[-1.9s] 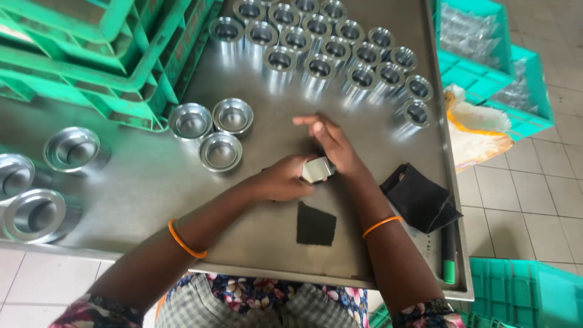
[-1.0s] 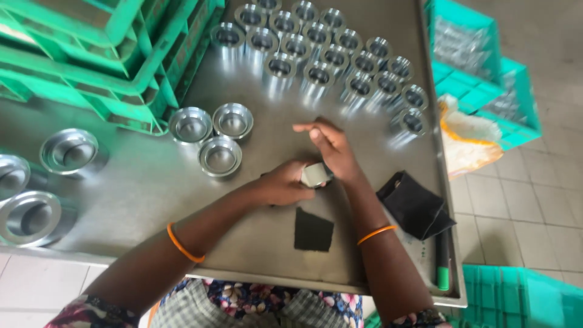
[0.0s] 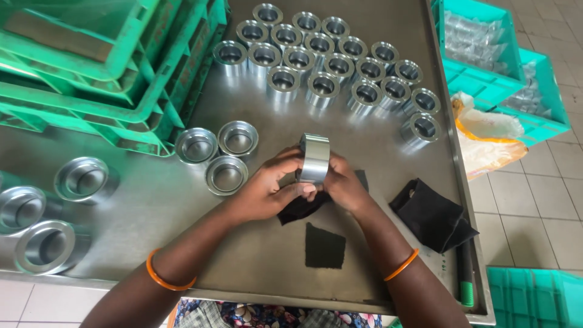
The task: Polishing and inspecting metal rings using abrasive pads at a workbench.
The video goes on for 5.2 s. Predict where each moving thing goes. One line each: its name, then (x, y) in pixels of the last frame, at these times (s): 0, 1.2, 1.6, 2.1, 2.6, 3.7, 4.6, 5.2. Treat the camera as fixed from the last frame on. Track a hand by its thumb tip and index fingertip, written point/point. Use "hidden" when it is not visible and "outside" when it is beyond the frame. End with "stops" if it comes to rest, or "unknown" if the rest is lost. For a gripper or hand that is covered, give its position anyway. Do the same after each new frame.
shiny steel ring: (314, 159) (313, 160) (298, 144) (294, 140) (292, 142) (24, 159) hidden hidden
shiny steel ring: (283, 83) (283, 83) (283, 83) (283, 83) (283, 83) (283, 83) (283, 83) (308, 105)
folded black cloth: (301, 209) (301, 209) (301, 209) (301, 209) (301, 209) (307, 203) (307, 215) (309, 219)
left hand: (312, 190)/(317, 173) (315, 192)/(313, 153) (303, 178)/(302, 151) (302, 181)/(299, 150) (301, 184)/(296, 153) (45, 152)/(40, 139) outside (315, 115)/(302, 115)
right hand: (312, 167)/(303, 162) (311, 167)/(304, 178) (320, 160)/(301, 182) (297, 186)/(290, 180) (298, 194)/(296, 194) (300, 187)/(299, 186) (300, 192)/(296, 188) (330, 159)/(322, 147)

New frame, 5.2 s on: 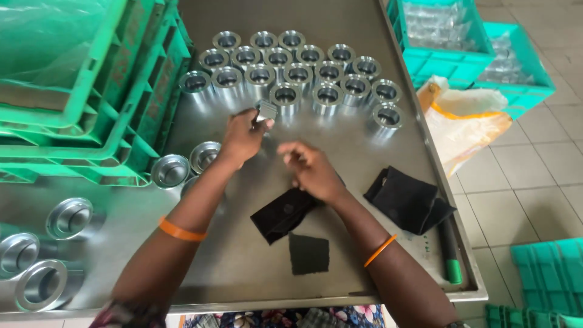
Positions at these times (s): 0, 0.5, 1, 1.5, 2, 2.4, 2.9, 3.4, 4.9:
shiny steel ring: (265, 114) (283, 156) (281, 161) (292, 194) (307, 187) (302, 188) (301, 193) hidden (297, 187)
small grey-green abrasive pad: (286, 179) (286, 179) (286, 179) (282, 184) (278, 189) (286, 177) (273, 194) hidden hidden
left hand: (271, 122)/(261, 125) (278, 182)/(276, 168) (275, 185)/(272, 170) (292, 204)/(291, 203) (311, 204)/(303, 192) (306, 205)/(305, 192) (302, 201)/(304, 191) (306, 199)/(306, 183) (300, 203)/(302, 189)
right hand: (287, 161)/(280, 151) (292, 151)/(277, 128) (290, 153)/(275, 147) (295, 144)/(302, 143) (254, 145)/(253, 148) (272, 134)/(264, 143) (241, 165)/(246, 154) (222, 190)/(230, 163) (284, 139)/(275, 143)

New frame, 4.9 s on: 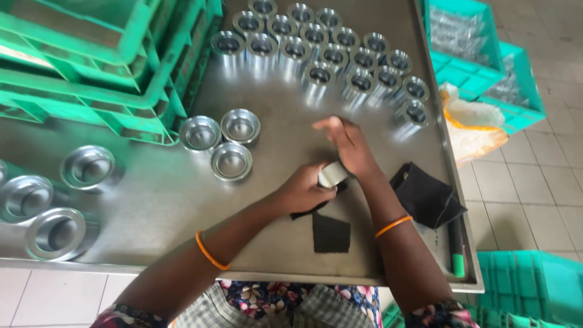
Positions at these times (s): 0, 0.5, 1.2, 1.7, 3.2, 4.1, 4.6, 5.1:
shiny steel ring: (332, 174) (325, 129) (335, 138) (334, 138) (340, 180) (340, 178) (337, 178) (335, 175)
small grey-green abrasive pad: hidden hidden hidden hidden (332, 165) (341, 165) (347, 163) (349, 162)
left hand: (336, 191)/(339, 177) (329, 156)/(335, 131) (333, 164)/(336, 144) (333, 167)/(335, 145) (346, 193)/(348, 177) (336, 196)/(335, 192) (336, 196)/(344, 186) (334, 194)/(344, 180)
right hand: (332, 124)/(318, 127) (340, 135)/(318, 133) (328, 144)/(323, 126) (330, 135)/(330, 113) (313, 128)/(302, 126) (325, 121)/(308, 127) (336, 123)/(314, 127) (321, 147)/(326, 130)

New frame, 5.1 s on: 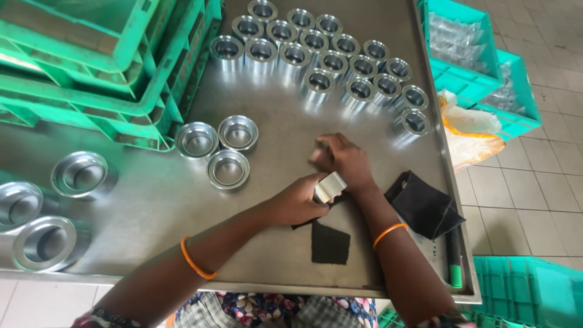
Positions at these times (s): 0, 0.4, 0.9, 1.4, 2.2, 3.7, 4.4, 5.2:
shiny steel ring: (330, 188) (320, 144) (336, 148) (332, 146) (325, 152) (287, 149) (289, 175) (275, 148)
shiny steel ring: (359, 93) (359, 93) (359, 93) (359, 93) (359, 93) (359, 93) (359, 93) (360, 122)
left hand: (329, 208)/(339, 193) (323, 172)/(329, 144) (330, 176)/(338, 156) (332, 174)/(332, 158) (327, 173)/(327, 158) (260, 113)/(304, 120) (306, 189)/(308, 124) (269, 170)/(278, 122)
right hand: (316, 158)/(321, 141) (337, 136)/(323, 135) (342, 139)/(335, 117) (323, 153)/(316, 140) (335, 148)/(326, 125) (308, 160)/(303, 138) (339, 137)/(355, 110) (347, 137)/(360, 125)

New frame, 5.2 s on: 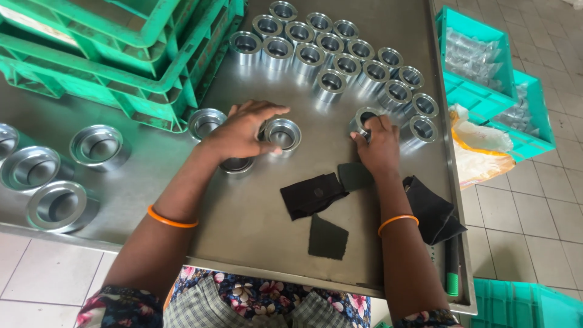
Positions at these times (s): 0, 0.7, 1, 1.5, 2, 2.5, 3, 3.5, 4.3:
shiny steel ring: (367, 122) (338, 144) (338, 141) (332, 140) (323, 134) (323, 131) (312, 125) (299, 132) (272, 71)
left hand: (275, 158)/(288, 113) (337, 174)/(337, 151) (334, 173)/(337, 150) (329, 168)/(334, 152) (316, 140)/(322, 134) (307, 121)/(319, 129) (289, 109)/(311, 119) (268, 101)/(308, 106) (295, 76)/(283, 56)
right hand: (354, 137)/(368, 126) (330, 148)/(327, 128) (335, 142)/(332, 120) (329, 147)/(327, 124) (326, 145)/(332, 109) (349, 124)/(328, 115) (317, 143)/(324, 116) (315, 157)/(313, 129) (326, 140)/(325, 129)

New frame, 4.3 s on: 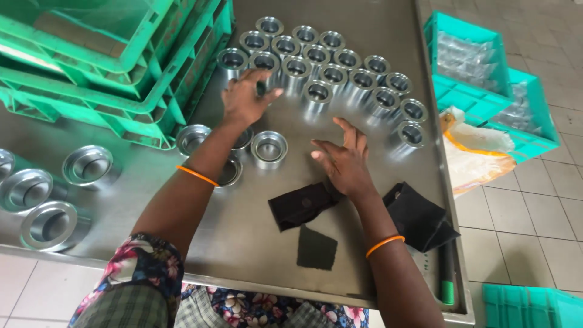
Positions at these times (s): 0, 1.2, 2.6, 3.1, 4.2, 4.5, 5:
shiny steel ring: (258, 88) (216, 114) stops
shiny steel ring: (232, 62) (306, 115) (320, 150) (308, 153) (323, 150) (323, 152) (311, 152)
left hand: (282, 91)/(269, 72) (304, 135)/(302, 125) (319, 177)/(319, 160) (322, 184)/(307, 147) (325, 184)/(322, 162) (324, 183)/(320, 160) (313, 177)/(313, 159)
right hand: (313, 155)/(314, 143) (325, 144)/(318, 134) (319, 156)/(317, 141) (309, 174)/(302, 172) (323, 161)/(320, 141) (323, 160)/(321, 139) (320, 159)/(310, 140)

